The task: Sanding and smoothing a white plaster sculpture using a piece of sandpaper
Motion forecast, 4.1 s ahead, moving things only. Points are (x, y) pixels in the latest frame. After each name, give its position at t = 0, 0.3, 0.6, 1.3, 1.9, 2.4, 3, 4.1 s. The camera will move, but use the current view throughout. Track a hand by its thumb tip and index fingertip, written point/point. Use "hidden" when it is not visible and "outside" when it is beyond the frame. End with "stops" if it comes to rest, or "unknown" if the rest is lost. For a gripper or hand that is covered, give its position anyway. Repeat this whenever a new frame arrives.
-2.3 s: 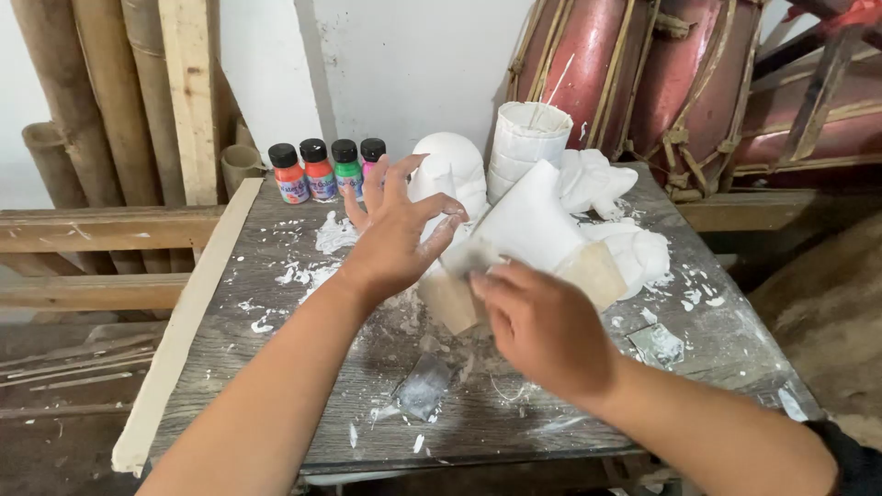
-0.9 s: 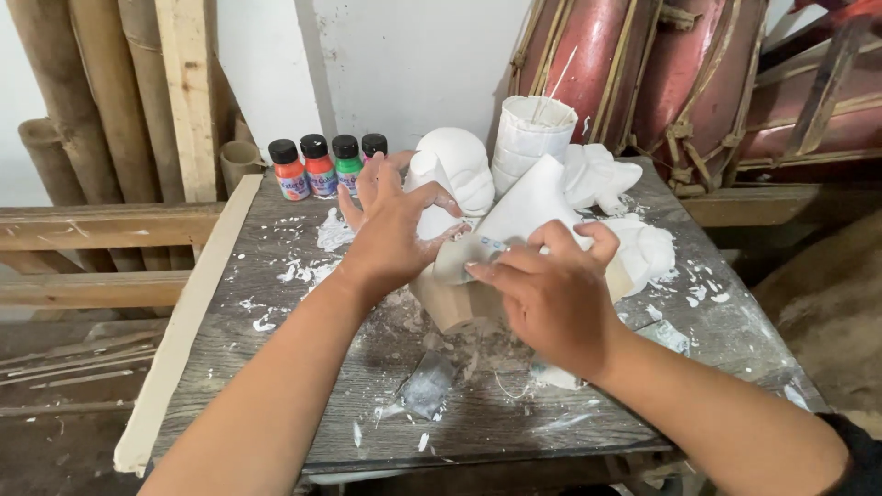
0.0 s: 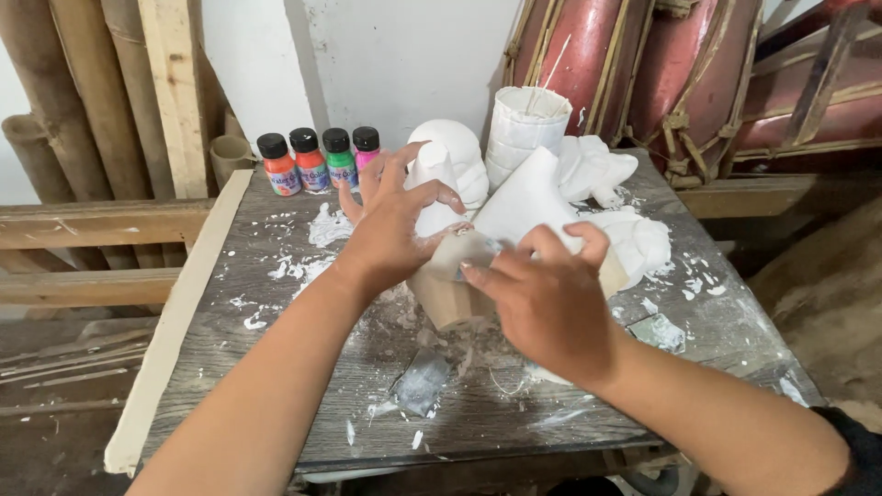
grey-beige piece of sandpaper: (460, 256) (454, 266) (448, 279) (440, 306) (471, 226) (434, 290) (431, 294) (445, 253)
left hand: (466, 234)/(458, 220) (469, 230)/(456, 219) (467, 231)/(455, 219) (455, 228)/(445, 217) (432, 212)/(436, 192) stops
right hand: (485, 276)/(462, 271) (475, 290)/(457, 286) (478, 298)/(450, 295) (466, 326)/(440, 324) (495, 257)/(489, 245) (463, 305)/(441, 312) (463, 308)/(441, 322) (479, 275)/(454, 278)

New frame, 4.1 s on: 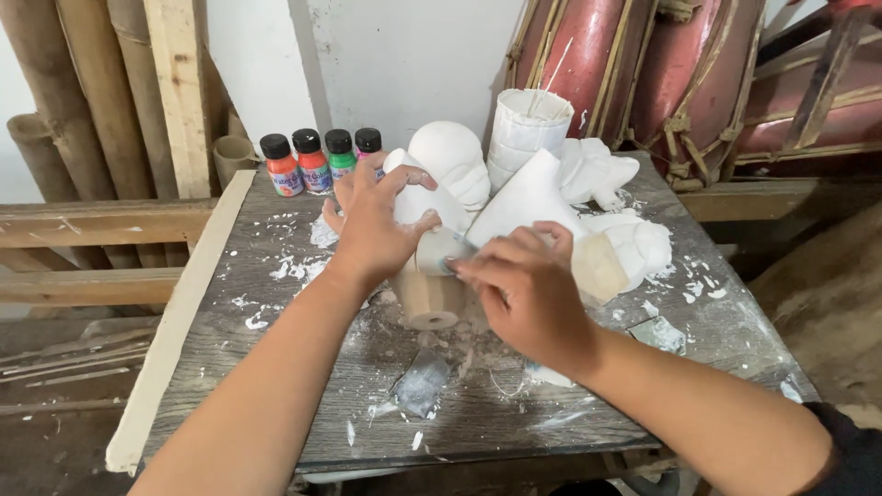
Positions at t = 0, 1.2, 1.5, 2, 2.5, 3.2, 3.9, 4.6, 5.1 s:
grey-beige piece of sandpaper: (444, 254) (432, 284) (433, 287) (445, 252) (436, 281) (448, 282) (469, 229) (458, 243) (449, 261)
left hand: (433, 218)/(433, 187) (436, 215)/(430, 186) (435, 216)/(429, 186) (434, 215)/(429, 187) (436, 216)/(429, 187) (449, 226)/(452, 215) (404, 184)/(423, 156) (409, 177)/(383, 159) (394, 178)/(376, 159)
right hand: (478, 275)/(453, 278) (462, 298)/(439, 302) (463, 304)/(441, 313) (481, 276)/(456, 275) (469, 296)/(446, 295) (467, 300)/(440, 302) (484, 255)/(479, 248) (482, 280)/(455, 268) (473, 291)/(450, 286)

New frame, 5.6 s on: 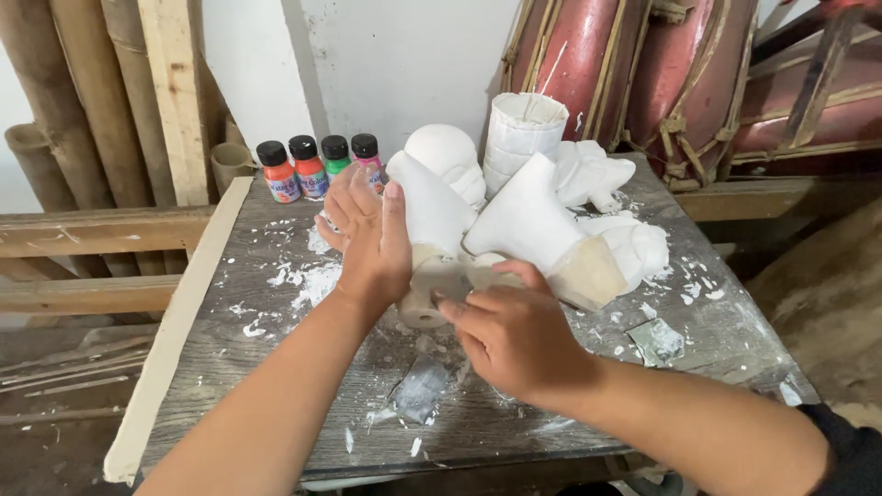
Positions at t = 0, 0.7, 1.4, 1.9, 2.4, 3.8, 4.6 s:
grey-beige piece of sandpaper: (444, 282) (448, 254) (453, 256) (447, 252) (462, 242) (443, 265) (452, 271)
left hand: (390, 186)/(375, 167) (394, 189)/(377, 169) (401, 192)/(384, 166) (429, 198)/(396, 169) (442, 205)/(393, 169) (420, 209)/(382, 171) (408, 190)/(385, 173)
right hand: (459, 321)/(438, 310) (469, 288)/(446, 279) (470, 295)/(456, 296) (465, 282)/(466, 272) (466, 268)/(468, 250) (462, 262)/(466, 267) (458, 275)/(460, 280)

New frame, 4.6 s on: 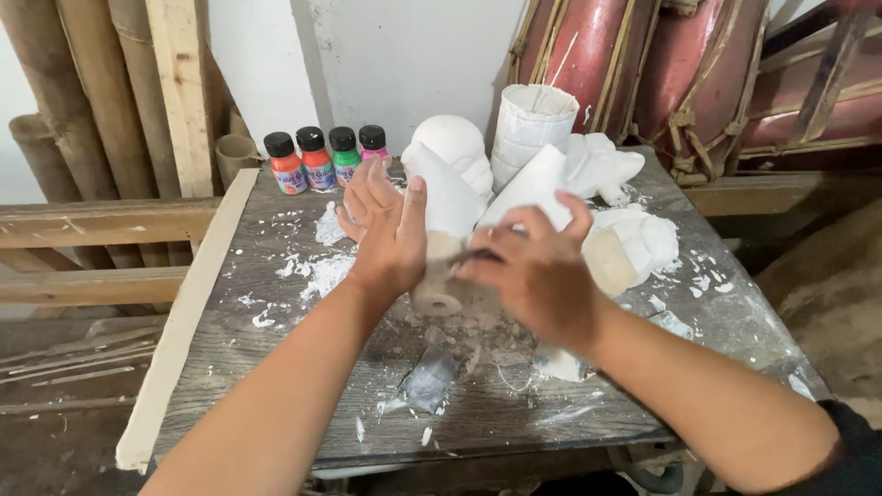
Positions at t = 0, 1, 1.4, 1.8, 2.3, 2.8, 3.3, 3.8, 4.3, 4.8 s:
grey-beige piece of sandpaper: (460, 262) (458, 240) (456, 280) (465, 250) (459, 283) (469, 244) (461, 263) (461, 277) (470, 249) (463, 267)
right hand: (467, 265)/(469, 271) (485, 243)/(475, 260) (467, 281)/(459, 297) (497, 249)/(482, 265) (482, 286)/(464, 301) (504, 263)/(480, 268) (498, 272)/(473, 278) (488, 296)/(457, 295) (504, 262)/(479, 262) (494, 276)/(469, 280)

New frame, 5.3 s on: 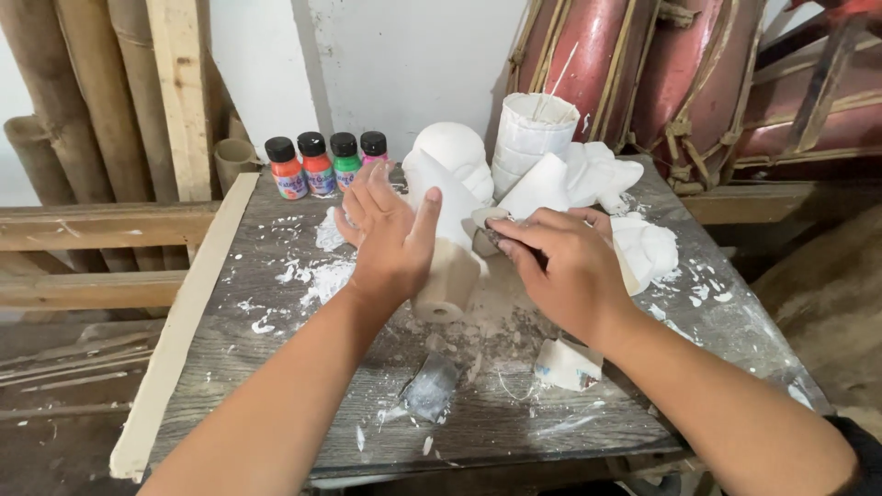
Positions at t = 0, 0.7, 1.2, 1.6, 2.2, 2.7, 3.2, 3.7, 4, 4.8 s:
white plaster sculpture with tan base: (448, 234) (431, 233) (381, 213) (449, 225) (428, 245) (434, 239) (437, 237) (434, 241) (436, 241) (443, 236)
grey-beige piece of sandpaper: (488, 230) (506, 219) (504, 216) (506, 213) (479, 230) (454, 252) (438, 285) (464, 245) (442, 275) (448, 263)
left hand: (434, 193)/(394, 166) (425, 236)/(400, 158) (442, 270)/(377, 182) (467, 262)/(418, 184) (390, 183)/(357, 163) (402, 186)/(372, 159) (431, 193)/(384, 163) (426, 190)/(446, 240) (407, 186)/(458, 248) (410, 187)/(461, 176)
right hand: (507, 246)/(495, 229) (505, 239)/(507, 202) (502, 238)/(504, 202) (502, 235)/(503, 201) (487, 249)/(477, 233) (465, 281)/(453, 261) (463, 304)/(439, 307) (482, 270)/(472, 265) (466, 297)/(450, 302) (471, 283)/(458, 290)

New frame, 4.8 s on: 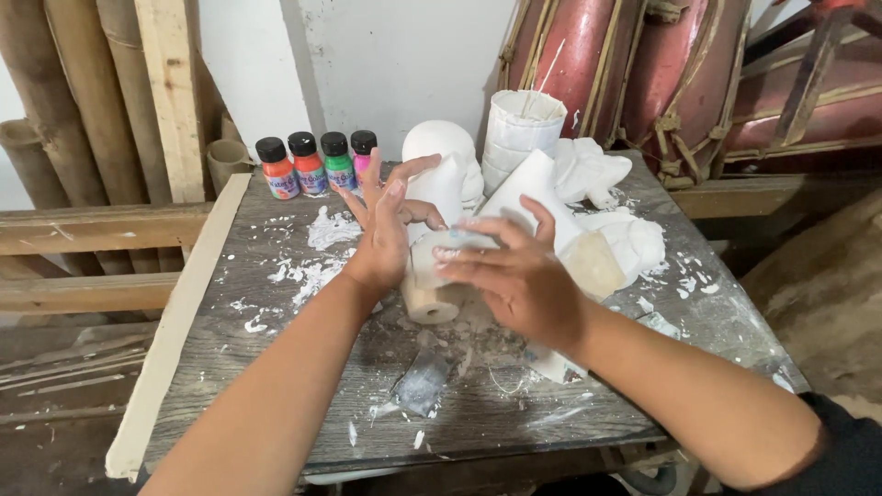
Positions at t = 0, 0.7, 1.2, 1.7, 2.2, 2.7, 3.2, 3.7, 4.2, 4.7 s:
grey-beige piece of sandpaper: (437, 258) (431, 285) (417, 309) (426, 281) (440, 253) (439, 255) (426, 277) (420, 310) (415, 302) (414, 303)
left hand: (397, 183)/(449, 172) (395, 182)/(446, 169) (395, 180)/(438, 154) (396, 180)/(450, 169) (397, 183)/(444, 162) (403, 185)/(456, 179) (401, 187)/(444, 161) (403, 185)/(456, 229) (401, 188)/(457, 195) (401, 189)/(451, 227)
right hand: (460, 277)/(447, 285) (456, 306)/(442, 310) (440, 327)/(426, 330) (448, 304)/(435, 306) (462, 272)/(444, 274) (462, 277)/(446, 272) (452, 296)/(431, 300) (449, 320)/(427, 327) (444, 312)/(423, 317) (444, 310)/(424, 318)

